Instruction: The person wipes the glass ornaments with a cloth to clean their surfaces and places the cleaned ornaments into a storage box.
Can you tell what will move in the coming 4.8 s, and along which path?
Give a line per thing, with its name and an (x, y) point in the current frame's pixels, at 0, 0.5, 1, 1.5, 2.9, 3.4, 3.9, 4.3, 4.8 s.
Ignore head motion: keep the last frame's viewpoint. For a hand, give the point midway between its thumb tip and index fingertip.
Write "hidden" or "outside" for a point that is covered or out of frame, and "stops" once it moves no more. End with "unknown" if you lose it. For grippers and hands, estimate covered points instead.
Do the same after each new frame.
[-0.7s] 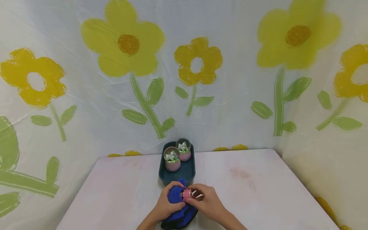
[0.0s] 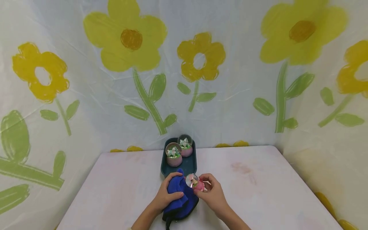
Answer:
blue cleaning cloth: (181, 196) (180, 200) (178, 199) (182, 199) (181, 208) stops
small snow globe with pink base: (195, 183) (195, 187) (194, 187) (191, 188) (188, 190) stops
left hand: (188, 182) (188, 181) (187, 180) (191, 180) (192, 189) (192, 191) (194, 194) (193, 194) (192, 192)
right hand: (201, 185) (199, 185) (199, 186) (195, 189) (193, 189) (192, 190) (194, 193) (193, 192) (192, 191)

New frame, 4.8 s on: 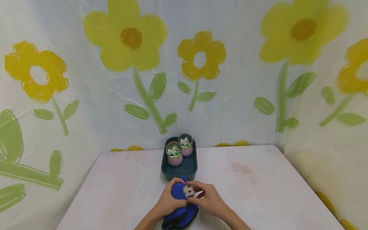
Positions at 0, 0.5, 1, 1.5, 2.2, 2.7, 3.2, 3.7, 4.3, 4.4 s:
blue cleaning cloth: (181, 207) (180, 202) (180, 208) (176, 205) (170, 207) (169, 207) (166, 206) stops
small snow globe with pink base: (188, 191) (188, 189) (188, 193) (190, 189) (193, 165) (189, 155) (185, 157) (185, 159) (184, 162) (184, 162)
left hand: (192, 192) (193, 190) (191, 193) (189, 189) (182, 189) (181, 189) (179, 189) (176, 187) stops
right hand: (193, 190) (194, 189) (193, 193) (196, 185) (198, 161) (194, 151) (191, 153) (190, 155) (188, 158) (188, 159)

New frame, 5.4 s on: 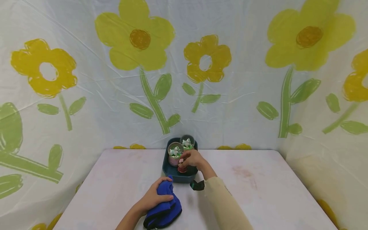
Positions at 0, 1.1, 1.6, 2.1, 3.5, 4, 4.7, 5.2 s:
blue cleaning cloth: (164, 206) (165, 206) (165, 207) (165, 206) (135, 181) (129, 171) (140, 172) (139, 173)
left hand: (177, 186) (177, 186) (177, 187) (177, 187) (148, 167) (143, 161) (159, 160) (157, 164)
right hand: (186, 162) (185, 164) (185, 165) (184, 165) (206, 170) (218, 174) (216, 169) (217, 170)

